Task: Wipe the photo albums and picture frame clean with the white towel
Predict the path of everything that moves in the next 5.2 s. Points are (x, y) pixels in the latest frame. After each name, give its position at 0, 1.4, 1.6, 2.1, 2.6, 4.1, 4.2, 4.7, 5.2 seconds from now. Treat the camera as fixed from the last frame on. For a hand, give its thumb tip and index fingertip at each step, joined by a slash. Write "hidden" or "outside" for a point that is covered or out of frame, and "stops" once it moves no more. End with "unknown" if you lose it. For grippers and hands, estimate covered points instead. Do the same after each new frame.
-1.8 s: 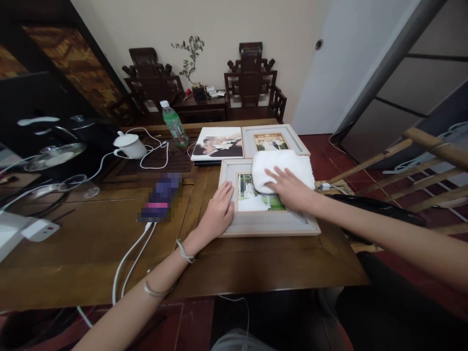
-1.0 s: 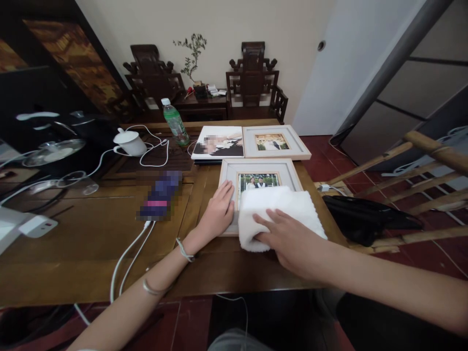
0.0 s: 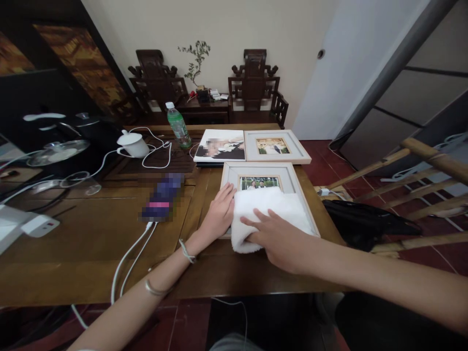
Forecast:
white towel: (271, 216) (272, 212) (273, 186) (283, 192) (273, 213) (270, 167) (273, 175) (292, 203) (287, 178)
right hand: (268, 245)/(247, 240) (272, 239)/(252, 231) (274, 206)/(257, 203) (280, 217)/(266, 210) (276, 239)/(253, 230) (262, 186)/(252, 184) (268, 195)/(255, 191) (295, 223)/(272, 223) (284, 200)/(268, 194)

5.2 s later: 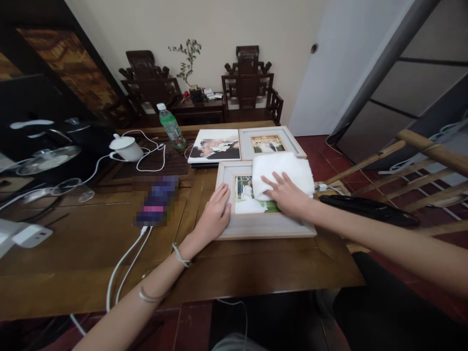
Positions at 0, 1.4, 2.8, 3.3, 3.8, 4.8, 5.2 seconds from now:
white towel: (283, 175) (290, 244) (284, 217) stops
light wooden picture frame with garden photo: (260, 194) (258, 195) (262, 125) (271, 134) (269, 140) (273, 137) (273, 137)
left hand: (230, 204)/(233, 188) (225, 199)/(215, 182) (229, 128)/(231, 131) (248, 138)/(244, 135) (246, 143)/(241, 141) (205, 163)/(198, 158) (195, 158)/(190, 156)
right hand: (280, 197)/(264, 192) (314, 285)/(276, 280) (321, 129)/(305, 142) (300, 137)/(302, 137) (296, 142)/(299, 143) (296, 243)/(281, 233) (279, 250)/(270, 239)

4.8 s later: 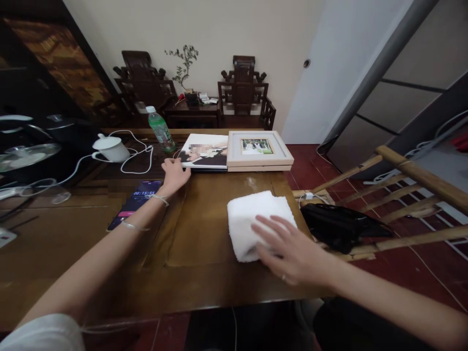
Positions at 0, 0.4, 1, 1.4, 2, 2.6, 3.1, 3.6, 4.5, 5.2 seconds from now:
white towel: (261, 224) (263, 224) (261, 223) (261, 222) (261, 223) (312, 186) (316, 181) (313, 172) (262, 199) (260, 191)
white wedding album with couple portrait cover: (204, 151) (204, 151) (196, 151) (195, 151) (190, 137) (146, 175) (193, 246) (227, 231) (226, 204) (229, 204)
left hand: (191, 168)/(185, 162) (181, 162)/(176, 161) (197, 157)/(187, 157) (200, 156)/(184, 157) (187, 149)/(181, 145) (120, 187)/(130, 169) (168, 230)/(170, 213) (197, 216)/(202, 206) (208, 201)/(201, 184) (213, 209)/(213, 193)
right hand: (269, 253)/(255, 243) (256, 259)/(248, 248) (247, 258)/(242, 247) (247, 258)/(241, 247) (247, 258)/(241, 248) (324, 152)/(325, 162) (318, 153)/(330, 165) (315, 166)/(327, 158) (274, 221)/(253, 221) (261, 212)/(248, 211)

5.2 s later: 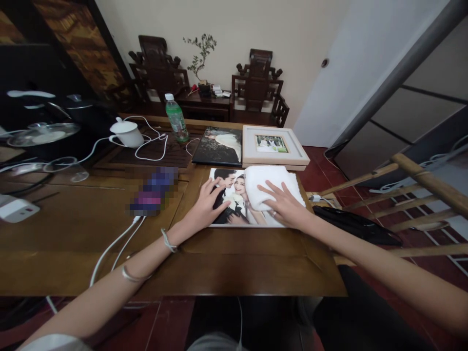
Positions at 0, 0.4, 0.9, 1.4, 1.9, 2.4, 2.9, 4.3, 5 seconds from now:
white towel: (273, 188) (279, 205) (274, 189) (278, 202) (274, 191) (274, 186) (277, 211) (269, 187) (275, 214)
right hand: (274, 209)/(262, 207) (283, 231)/(271, 233) (277, 207)/(265, 203) (282, 225)/(269, 226) (277, 205)/(264, 202) (275, 201)/(263, 198) (283, 233)/(271, 233) (285, 203)/(260, 205) (288, 242)/(262, 242)

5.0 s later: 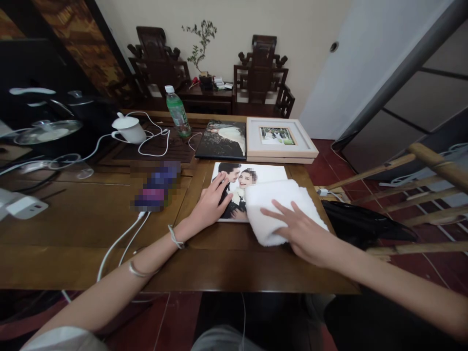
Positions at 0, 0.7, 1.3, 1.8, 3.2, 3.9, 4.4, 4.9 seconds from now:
white towel: (283, 210) (278, 188) (268, 187) (264, 175) (268, 218) (254, 177) (264, 216) (257, 169)
right hand: (297, 239)/(270, 238) (290, 208)/(264, 206) (274, 207)/(250, 205) (264, 192)/(246, 188) (271, 252)/(249, 241) (250, 197)/(231, 189) (278, 243)/(250, 245) (253, 183)/(233, 179)

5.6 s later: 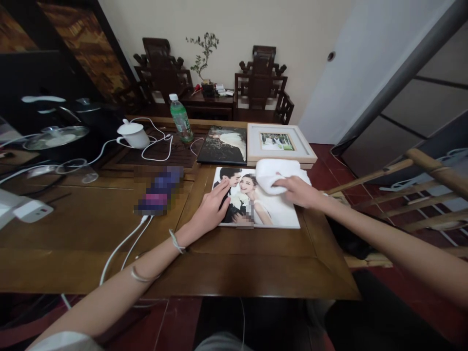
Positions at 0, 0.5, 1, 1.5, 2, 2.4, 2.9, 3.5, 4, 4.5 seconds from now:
white towel: (282, 176) (289, 209) (279, 174) (290, 224) (276, 175) (284, 205) (280, 192) (283, 201) (280, 195) (276, 175)
right hand: (290, 192)/(268, 188) (304, 235)/(279, 234) (288, 190)/(269, 185) (307, 256)/(286, 255) (282, 192)/(264, 187) (292, 236)/(277, 234) (286, 214)/(272, 209) (289, 229)/(275, 227) (285, 216)/(271, 212) (277, 191)/(264, 185)

